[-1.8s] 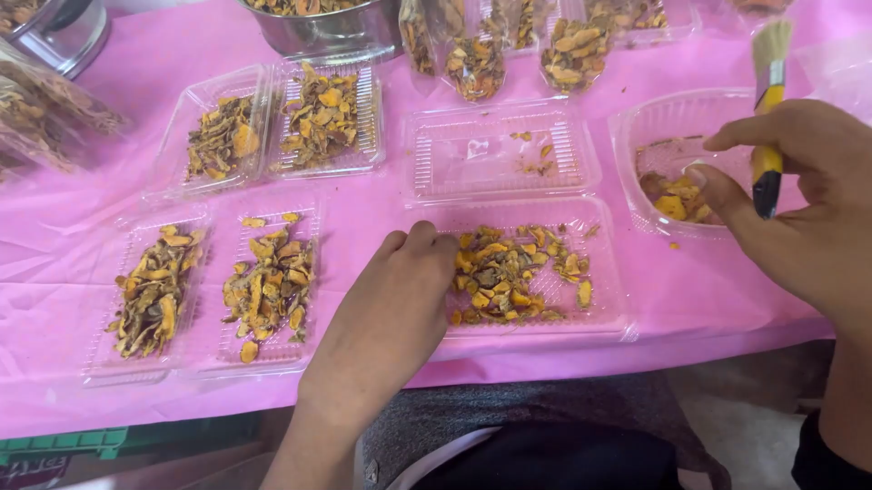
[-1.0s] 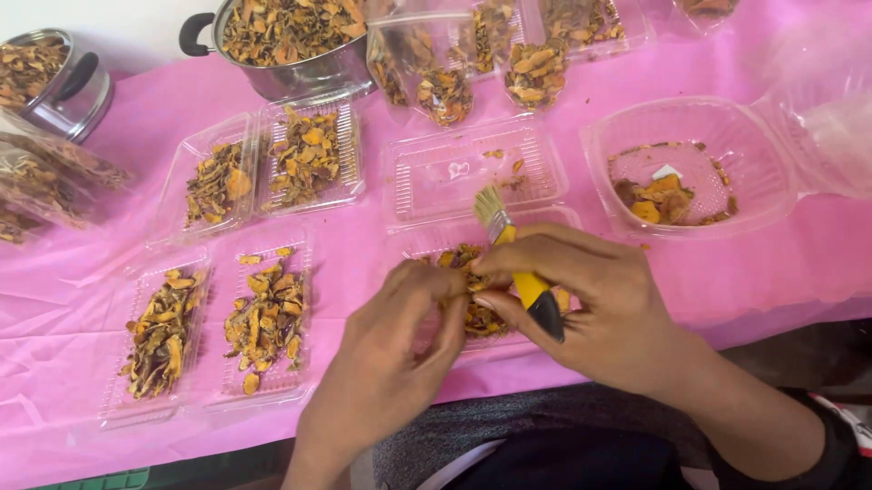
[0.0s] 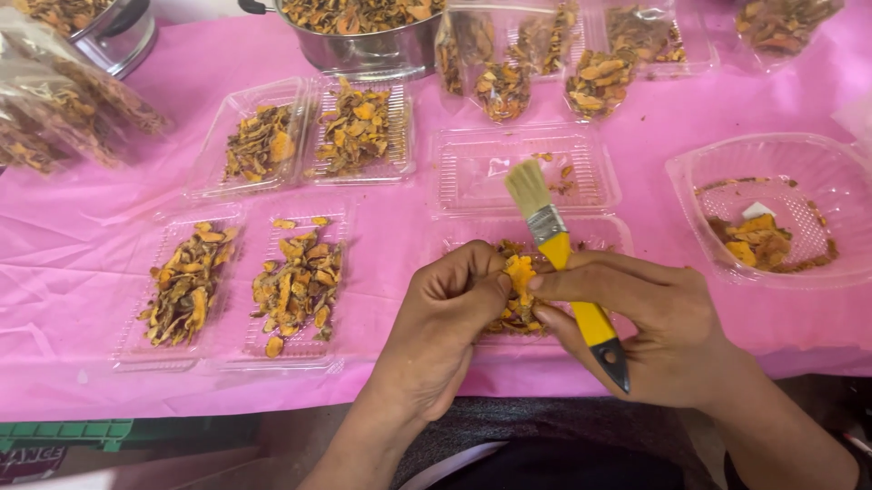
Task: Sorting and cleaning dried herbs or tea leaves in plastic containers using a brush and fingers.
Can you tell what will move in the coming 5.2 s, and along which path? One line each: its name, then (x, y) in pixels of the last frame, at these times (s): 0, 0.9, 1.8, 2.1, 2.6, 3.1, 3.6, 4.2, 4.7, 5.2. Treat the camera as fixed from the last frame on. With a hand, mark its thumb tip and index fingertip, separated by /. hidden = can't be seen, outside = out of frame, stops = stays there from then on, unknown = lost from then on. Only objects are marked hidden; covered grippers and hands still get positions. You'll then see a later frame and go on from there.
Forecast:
yellow-handled paintbrush: (563, 264) (606, 364) (570, 268) (563, 268) (588, 268) (675, 311) (639, 354) (685, 337) (701, 233) (727, 231)
bright orange dried slice: (519, 274) (504, 256) (524, 272) (525, 284) (542, 272) (506, 255) (503, 253) (492, 254) (611, 234) (770, 206)
left hand: (511, 281)/(488, 303) (493, 272)/(483, 295) (510, 289)/(491, 316) (511, 278)/(514, 292) (528, 292)/(528, 305) (504, 275)/(488, 294) (503, 278)/(491, 299) (499, 275)/(487, 296) (552, 290)/(552, 277) (465, 278)/(474, 263)
right hand: (540, 312)/(536, 288) (630, 369)/(590, 347) (550, 300)/(541, 283) (539, 300)/(531, 279) (554, 277)/(552, 264) (710, 330)/(684, 278) (639, 358)/(602, 337) (678, 330)/(645, 310) (656, 251)/(631, 251) (699, 252)/(656, 233)

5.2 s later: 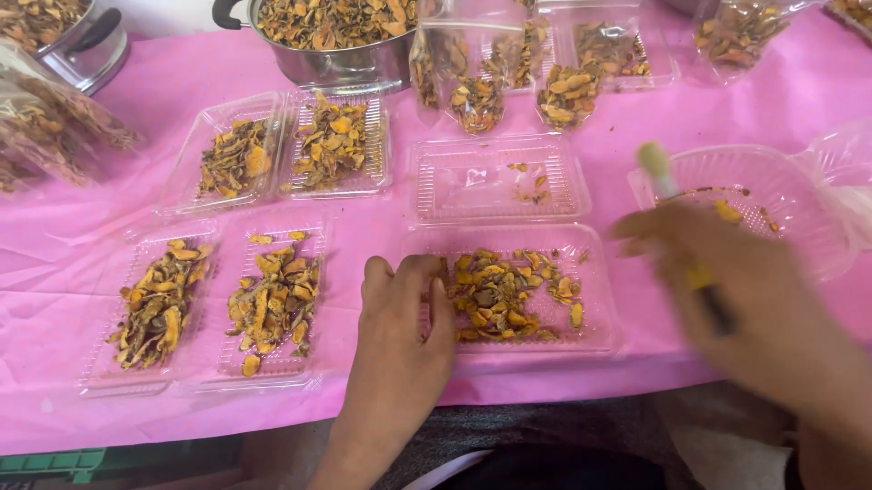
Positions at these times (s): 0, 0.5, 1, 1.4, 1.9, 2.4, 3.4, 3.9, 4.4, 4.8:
yellow-handled paintbrush: (684, 238) (481, 210) (530, 237) (578, 237) (627, 326) (663, 315) (573, 270) (680, 303) (692, 341) (633, 404)
small pale orange dried slice: hidden hidden (472, 266) (473, 273) (472, 283) (486, 286) (521, 293) (512, 285) (508, 289) (511, 293)
left hand: (439, 290)/(448, 275) (429, 293)/(446, 276) (466, 275)/(463, 303) (476, 279)/(462, 314) (477, 301)/(462, 317) (483, 286)/(460, 320) (506, 308)/(499, 301) (498, 309)/(502, 303) (492, 307)/(496, 307) (490, 307)/(491, 311)
right hand: (659, 259)/(620, 242) (536, 273)/(460, 266) (487, 273)/(479, 268) (542, 256)/(524, 262) (649, 353)/(610, 318) (694, 353)/(640, 302) (538, 302)/(532, 283) (702, 323)/(642, 280) (656, 355)/(624, 327) (650, 376)/(598, 393)

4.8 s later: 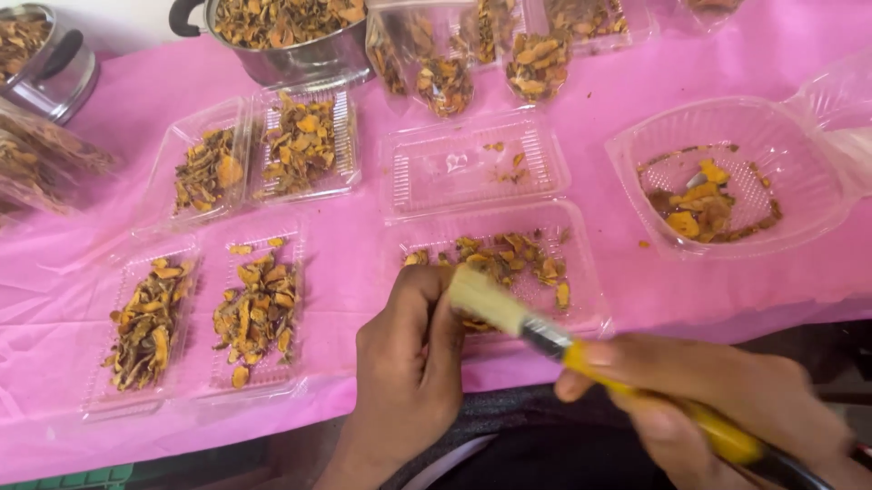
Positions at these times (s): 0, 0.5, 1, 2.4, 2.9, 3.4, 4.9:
yellow-handled paintbrush: (620, 381) (601, 263) (776, 123) (524, 261) (629, 277) (601, 300) (538, 265)
small pale orange dried slice: (474, 282) (476, 287) (698, 146) hidden hidden hidden hidden
thin tan dried slice: hidden hidden hidden (469, 307) (441, 290) (446, 298) (494, 297)
left hand: (454, 298)/(459, 301) (456, 296)/(479, 295) (418, 298)/(422, 290) (453, 304)/(450, 333) (438, 290)/(427, 324) (450, 298)/(450, 323) (473, 329)/(474, 299)
right hand: (636, 351)/(584, 372) (586, 298)/(565, 273) (710, 161)/(711, 144) (500, 314)/(486, 296) (708, 291)/(615, 233) (697, 293)/(606, 283) (512, 302)/(511, 293)

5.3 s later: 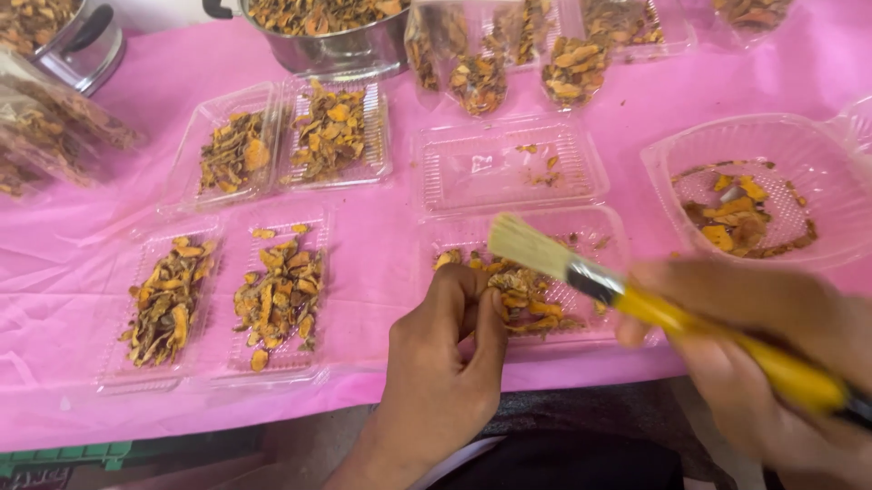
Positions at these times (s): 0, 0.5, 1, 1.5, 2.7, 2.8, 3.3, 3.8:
yellow-handled paintbrush: (668, 318) (607, 369) (593, 279) (807, 148) (547, 228) (546, 229) (655, 314) (664, 325)
thin tan dried slice: (493, 287) (485, 274) (511, 288) (723, 169) hidden hidden hidden hidden
small brown dried piece: hidden hidden hidden hidden (493, 278) (495, 279) (476, 283) (484, 298)
left hand: (494, 301)/(484, 318) (481, 285)/(479, 311) (497, 296)/(489, 327) (451, 295)/(456, 290) (486, 287)/(491, 296) (490, 288)/(490, 301) (475, 290)/(470, 307) (476, 299)/(480, 308)
right hand: (669, 325)/(619, 269) (613, 385)/(580, 352) (565, 314)/(556, 278) (740, 179)/(739, 162) (508, 281)/(494, 264) (508, 283)/(494, 264) (759, 369)/(671, 286) (693, 376)/(639, 324)

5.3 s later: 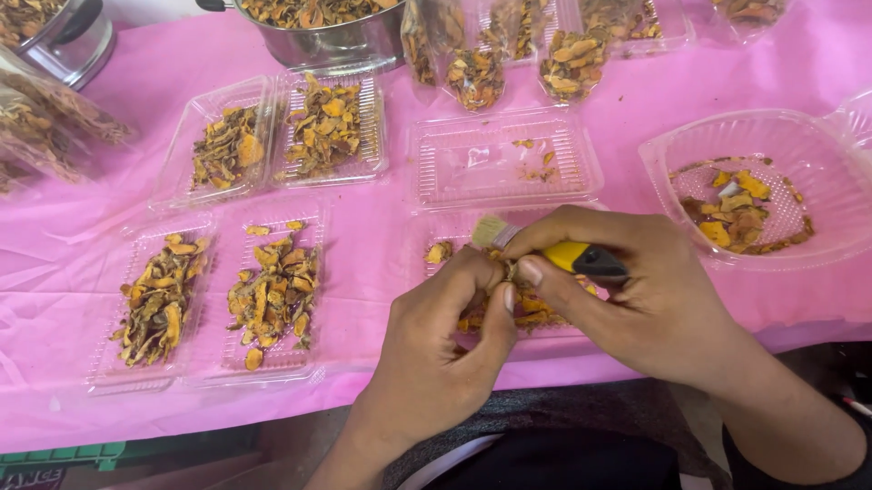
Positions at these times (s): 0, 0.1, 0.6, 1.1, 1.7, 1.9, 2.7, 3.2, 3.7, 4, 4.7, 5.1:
yellow-handled paintbrush: (555, 250) (600, 230) (715, 265) (671, 290) (562, 268) (691, 210) (754, 143) (526, 270) (519, 253) (502, 272) (515, 239) (655, 246)
open clear clamshell tray of dried slices: (510, 208) (510, 208) (510, 208) (510, 208) (510, 208) (510, 208) (510, 208) (510, 208) (517, 210) (532, 219) (513, 219) (513, 219)
small brown dried piece: (514, 272) (493, 278) (506, 300) (488, 319) (518, 302) (604, 239) hidden hidden hidden hidden hidden hidden
left hand: (505, 293)/(494, 315) (499, 292)/(481, 320) (495, 311)/(473, 338) (478, 319)/(462, 344) (506, 309)/(494, 333) (502, 317)/(494, 319) (469, 308)/(472, 307) (478, 311)/(478, 312) (482, 311)/(487, 309) (463, 304)/(472, 275) (472, 286)/(466, 311) (464, 296)/(455, 293)
right hand: (528, 265)/(515, 260) (587, 253)/(580, 242) (780, 266)/(703, 264) (678, 326)/(642, 328) (527, 324)/(530, 288) (647, 241)/(635, 227) (702, 204)/(689, 205) (604, 306)/(498, 324) (577, 301)/(495, 308) (558, 314)/(480, 335) (488, 280)/(477, 270) (625, 263)/(620, 254)

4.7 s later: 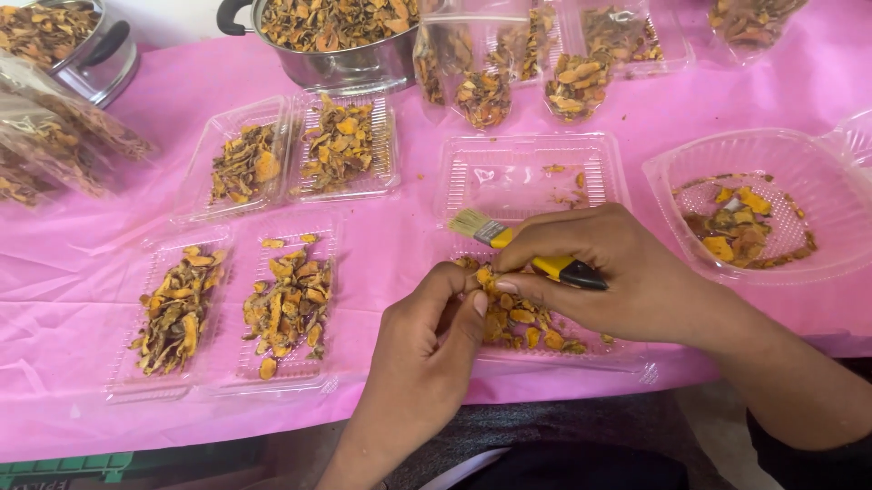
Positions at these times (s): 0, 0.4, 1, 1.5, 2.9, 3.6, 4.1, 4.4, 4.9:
yellow-handled paintbrush: (525, 250) (660, 257) (618, 366) (616, 360) (505, 203) (575, 210) (660, 224) (601, 341) (618, 342)
round orange dried slice: hidden hidden hidden hidden hidden (501, 257) (467, 265) (460, 276) (464, 265)
left hand: (483, 296)/(477, 320) (474, 305)/(466, 302) (484, 310)/(472, 310) (474, 312)/(460, 320) (689, 159)/(670, 154) (476, 263)/(484, 285) (458, 275)/(441, 305) (471, 281)/(455, 314) (464, 279)/(446, 315)
right hand: (499, 289)/(489, 280) (631, 274)/(626, 265) (635, 401)/(591, 361) (631, 402)/(609, 358) (478, 279)/(472, 288) (521, 252)/(513, 250) (681, 228)/(605, 195) (681, 391)/(589, 339) (667, 383)/(593, 346)

